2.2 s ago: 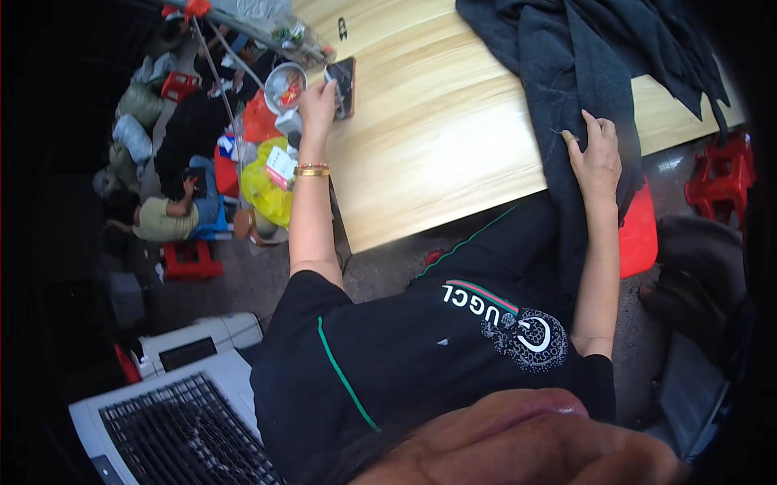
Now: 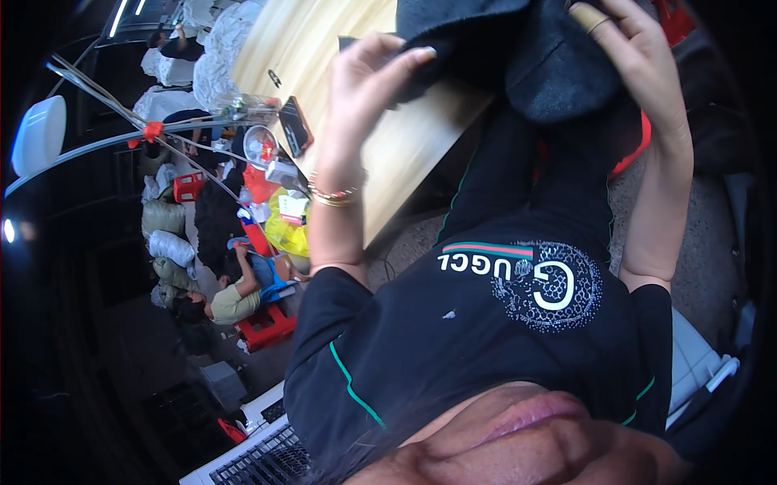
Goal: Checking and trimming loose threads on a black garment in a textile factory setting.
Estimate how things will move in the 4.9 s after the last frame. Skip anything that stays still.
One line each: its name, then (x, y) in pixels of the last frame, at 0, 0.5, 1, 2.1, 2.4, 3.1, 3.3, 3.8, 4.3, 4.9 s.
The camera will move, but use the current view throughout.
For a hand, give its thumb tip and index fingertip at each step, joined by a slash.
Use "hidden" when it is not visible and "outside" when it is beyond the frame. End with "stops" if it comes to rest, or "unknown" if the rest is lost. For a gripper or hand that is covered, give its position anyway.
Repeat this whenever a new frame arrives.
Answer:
dark buttoned knit cardigan: (522, 42) (497, 75) (496, 86) (494, 96) (501, 96) (500, 91) (503, 84) (521, 96) (521, 102) (489, 100)
left hand: (423, 49)/(417, 50) (499, 117)/(495, 105) (507, 116)/(500, 105) (523, 139)/(519, 111) (521, 143)/(517, 116) (513, 127)/(517, 112) (522, 115)/(521, 100) (464, 102)/(473, 89) (435, 112)/(444, 105) (539, 152)/(539, 132)
right hand: (628, 41)/(623, 1) (529, 155)/(520, 146) (538, 146)/(521, 134) (542, 127)/(518, 88) (547, 136)/(526, 102) (548, 126)/(542, 106) (550, 123)/(542, 99) (603, 129)/(595, 109) (644, 125)/(640, 102) (559, 162)/(548, 153)

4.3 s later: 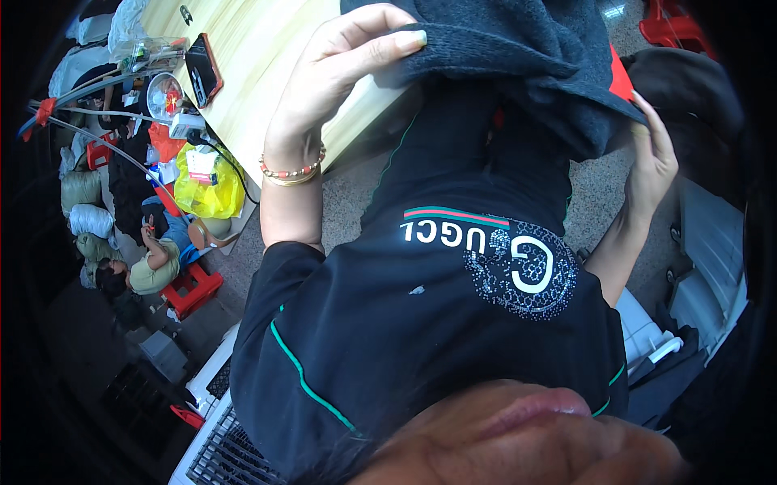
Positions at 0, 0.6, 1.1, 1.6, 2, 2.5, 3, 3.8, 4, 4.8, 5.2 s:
small metal thread snips: (198, 80) (198, 80) (198, 80) (198, 80) (200, 78) (202, 77) (187, 93) (577, 104) (597, 120) (571, 158) (570, 156)
dark buttoned knit cardigan: (516, 55) (493, 44) (501, 58) (507, 69) (477, 33) (476, 36) (490, 108) (524, 116) (525, 110) (517, 107) (517, 108)
left hand: (396, 45)/(409, 39) (534, 122)/(535, 96) (512, 124)/(515, 92) (505, 128)/(512, 100) (487, 95)/(490, 71) (204, 79)/(185, 94) (187, 100)/(188, 97) (556, 174)/(575, 108) (542, 139)/(554, 117) (535, 138)/(551, 121) (533, 135)/(549, 118)
right hand: (636, 115)/(637, 93) (556, 138)/(551, 128) (549, 131)/(540, 113) (542, 136)/(534, 98) (543, 114)/(543, 60) (566, 138)/(576, 91) (543, 154)/(543, 88) (628, 110)/(604, 88) (640, 105)/(617, 92) (564, 178)/(572, 135) (565, 174)/(569, 133)

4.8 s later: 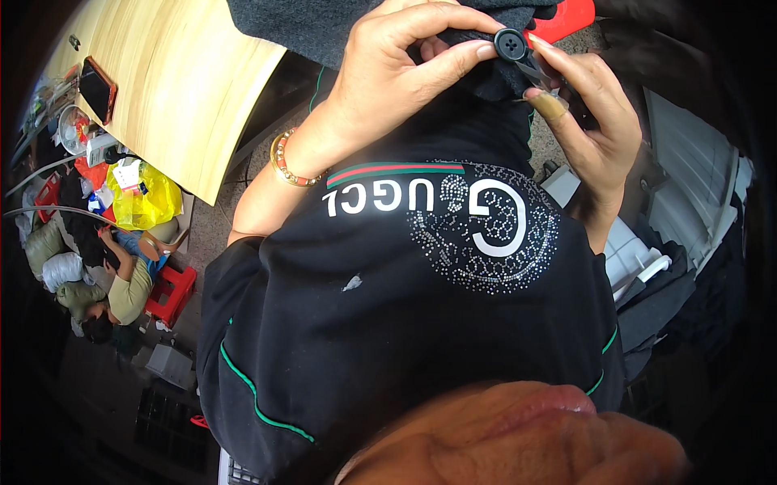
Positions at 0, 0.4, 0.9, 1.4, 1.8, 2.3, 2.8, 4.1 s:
small metal thread snips: (537, 73) (534, 70) (537, 69) (518, 21) outside (112, 82) hidden (95, 94)
dark buttoned knit cardigan: (449, 15) (449, 15) (457, 14) outside outside outside (420, 11) outside
left hand: (481, 50)/(500, 27) (478, 47)/(498, 23) (481, 49)/(498, 28) (501, 57)/(501, 15) outside (88, 93)/(89, 92) (128, 17)/(117, 17) (468, 30)/(463, 33)
right hand: (526, 97)/(533, 43) (527, 92)/(528, 41) (523, 85)/(531, 43) (504, 50)/outside (485, 53)/outside (557, 53)/(562, 28) (551, 71)/(562, 49) (498, 70)/(483, 50)

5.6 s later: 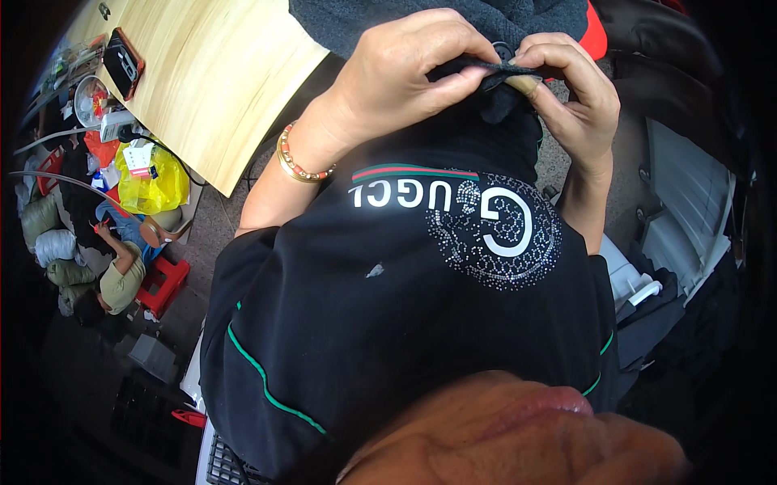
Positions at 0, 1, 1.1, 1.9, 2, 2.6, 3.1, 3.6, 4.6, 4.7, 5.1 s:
dark buttoned knit cardigan: (474, 18) (479, 31) (479, 33) (520, 48) (531, 40) (507, 30) (484, 34) (501, 39) (501, 54) (507, 64) (515, 47)
left hand: (484, 74)/(498, 64) (374, 28)/(377, 19) (370, 27)/(372, 21) (490, 38)/(484, 20) (518, 65)/(518, 47) (502, 87)/(507, 39) (481, 80)/(499, 56) (493, 66)/(508, 51) (402, 60)/(404, 43) (471, 62)/(462, 46) (515, 89)/(510, 65)
right hand: (515, 77)/(520, 55) (562, 78)/(562, 58) (556, 82)/(555, 61) (565, 131)/(563, 103) (522, 134)/(506, 110) (523, 89)/(529, 75) (513, 98)/(502, 30) (524, 93)/(531, 76) (593, 121)/(600, 104) (559, 138)/(552, 120) (516, 112)/(519, 101)

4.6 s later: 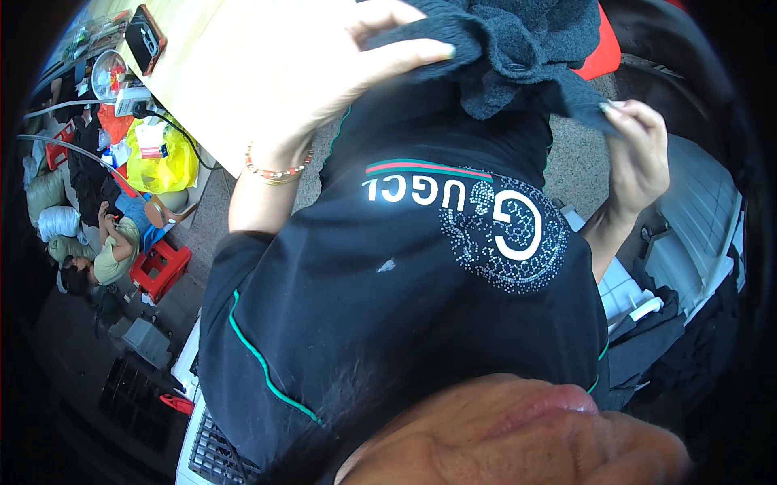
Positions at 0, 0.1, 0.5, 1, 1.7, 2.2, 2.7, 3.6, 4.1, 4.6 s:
dark buttoned knit cardigan: (516, 51) (521, 58) (529, 43) (521, 42) (491, 36) (488, 35) (496, 31) outside (719, 216) hidden
left hand: (422, 51)/(424, 36) (488, 55)/(480, 41) (528, 83)/(524, 62) (510, 102)/(511, 58) (496, 103)/(508, 67) (495, 94)/(500, 64) (492, 90)/(503, 72) (369, 68)/(395, 56) outside outside
right hand: (603, 124)/(610, 107) (569, 138)/(563, 117) (529, 108)/(532, 96) (532, 99)/(531, 82) (520, 97)/(518, 34) (519, 96)/(520, 54) (530, 96)/(530, 77) outside unknown

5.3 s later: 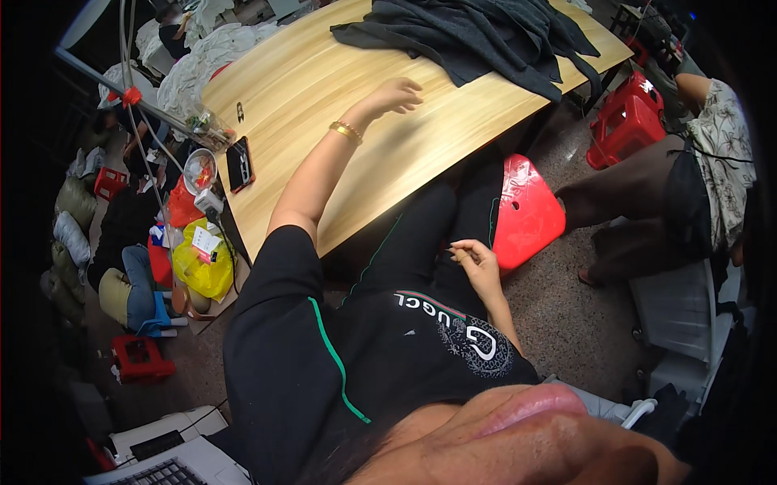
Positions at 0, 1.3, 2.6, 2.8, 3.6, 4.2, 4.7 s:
dark buttoned knit cardigan: (467, 36) (474, 55) (430, 189) (433, 206) (433, 206) (426, 249) (432, 255)
left hand: (420, 99)/(417, 90) (419, 54)/(431, 45) (247, 175)/(239, 176) (249, 173)/(246, 173) (314, 176)/(312, 174) (380, 254)/(378, 254) (394, 254)/(393, 262)
right hand: (457, 250)/(454, 245) (459, 252)/(456, 248) (463, 254)/(466, 254) (472, 255)/(470, 248) (450, 228)/(441, 217) (410, 220)/(405, 218) (418, 231)/(419, 214)

